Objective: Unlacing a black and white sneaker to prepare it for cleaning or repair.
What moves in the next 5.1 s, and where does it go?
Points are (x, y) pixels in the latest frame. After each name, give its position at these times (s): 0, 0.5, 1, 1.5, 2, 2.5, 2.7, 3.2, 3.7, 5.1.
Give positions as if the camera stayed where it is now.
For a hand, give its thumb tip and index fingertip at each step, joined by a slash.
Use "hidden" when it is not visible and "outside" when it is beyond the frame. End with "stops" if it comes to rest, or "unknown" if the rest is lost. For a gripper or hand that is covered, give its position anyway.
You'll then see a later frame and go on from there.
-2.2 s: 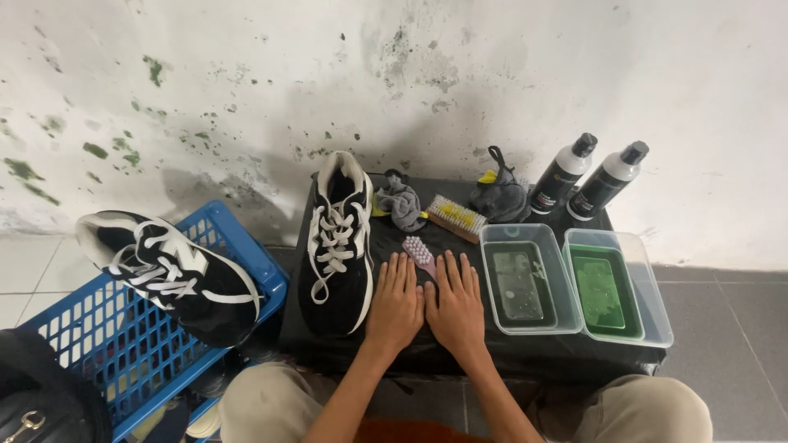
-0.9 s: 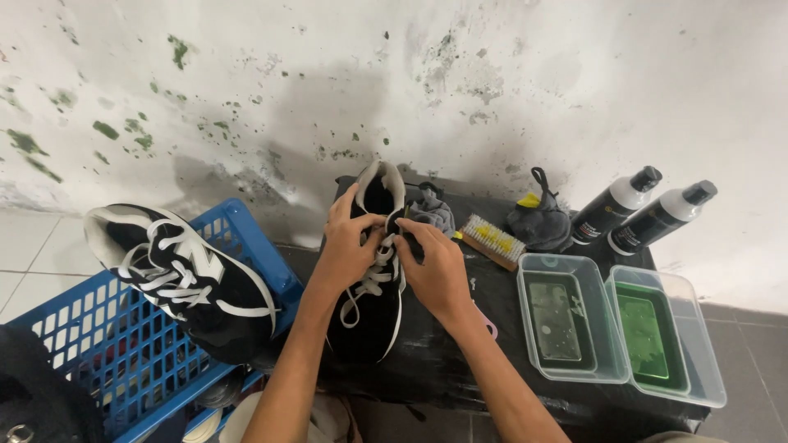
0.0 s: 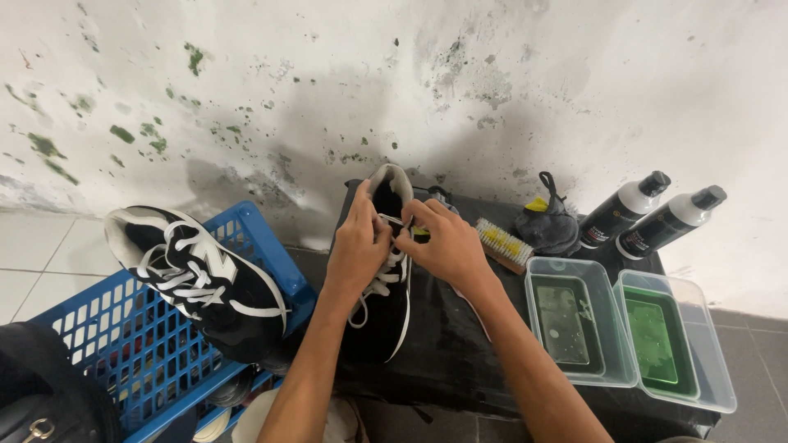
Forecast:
white shoelace: (392, 244) (403, 249) (406, 249) (406, 249) (407, 247) (407, 249) (404, 250) (402, 256) (411, 254) (412, 249)
left hand: (377, 220)/(377, 221) (398, 227)/(408, 220) (407, 226)/(407, 225) (406, 225)/(403, 230) (401, 222)/(402, 226) (398, 218)/(397, 225) (393, 221)/(398, 218) (399, 222)/(410, 217) (405, 224)/(414, 225) (406, 231)/(412, 229)
right hand: (405, 230)/(401, 223) (414, 234)/(409, 221) (412, 234)/(410, 222) (415, 234)/(411, 223) (418, 231)/(412, 228) (423, 235)/(417, 233) (416, 244)/(431, 221) (407, 277)/(411, 266) (424, 262)/(424, 261) (427, 233)/(418, 226)

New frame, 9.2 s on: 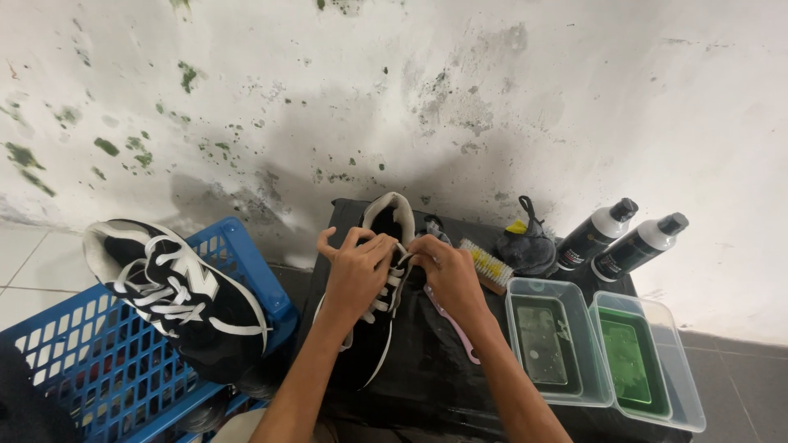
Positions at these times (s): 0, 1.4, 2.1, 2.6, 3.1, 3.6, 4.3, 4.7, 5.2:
black and white sneaker: (369, 289) (374, 290) (387, 295) stops
white shoelace: (398, 267) (402, 269) (415, 272) stops
left hand: (392, 248)/(400, 240) (397, 249)/(400, 245) (413, 258)/(419, 254) (411, 252)/(415, 248) (406, 253)/(416, 245) (411, 250)/(415, 249) (409, 248)/(413, 246) (407, 247)/(411, 244) (413, 252)/(418, 250)

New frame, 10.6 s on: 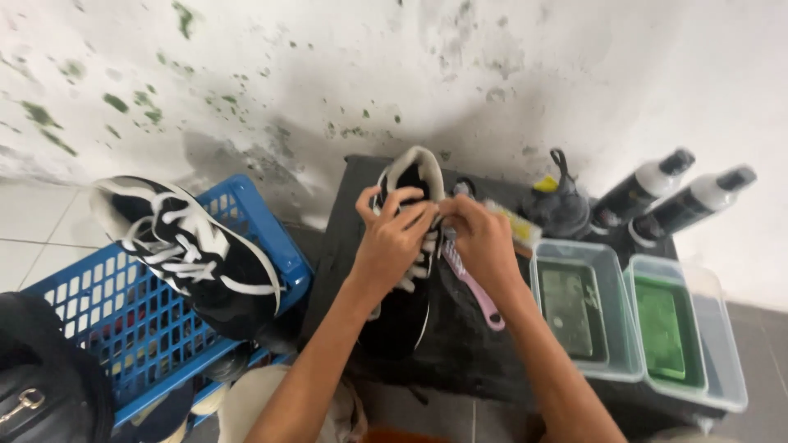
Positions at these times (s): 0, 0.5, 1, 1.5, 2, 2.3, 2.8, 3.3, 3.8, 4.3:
left hand: (429, 215)/(438, 213) (425, 211)/(424, 224) (420, 210)/(424, 215) (430, 217)/(439, 215) (423, 214)/(421, 228) (420, 213)/(427, 218) (418, 211)/(425, 214) (429, 216)/(439, 217) (425, 221)/(434, 222) (419, 215)/(425, 216)

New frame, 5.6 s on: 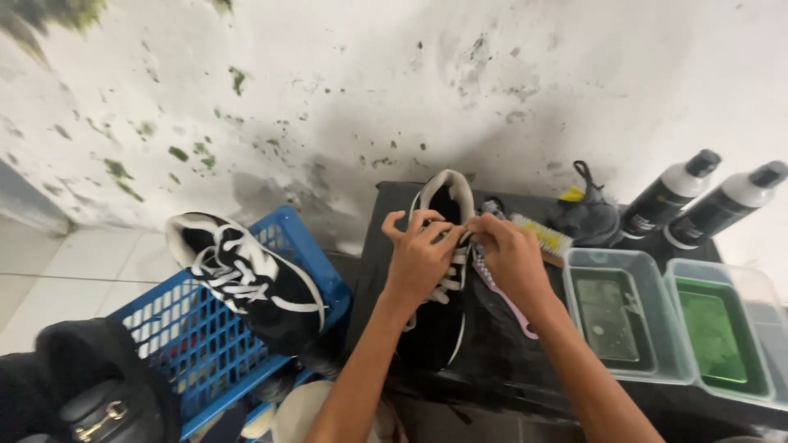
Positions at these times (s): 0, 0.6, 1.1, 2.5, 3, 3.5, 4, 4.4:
black and white sneaker: (437, 271) (430, 263) (428, 265) (436, 268) (437, 267) (437, 268) (429, 270) (420, 272)
white shoelace: (461, 251) (455, 247) (455, 247) (460, 249) (460, 247) (457, 249) (434, 249) (426, 246)
left hand: (454, 230)/(462, 231) (446, 226)/(458, 223) (443, 225)/(448, 227) (445, 222)/(450, 226) (447, 221)/(452, 221) (440, 216)/(446, 218) (405, 218)/(408, 216) (409, 222)/(412, 236)
right hand: (477, 233)/(470, 230) (472, 226)/(466, 224) (466, 228)/(460, 224) (475, 228)/(466, 219) (479, 231)/(472, 217) (480, 231)/(473, 221) (480, 235)/(465, 230) (442, 221)/(446, 227)

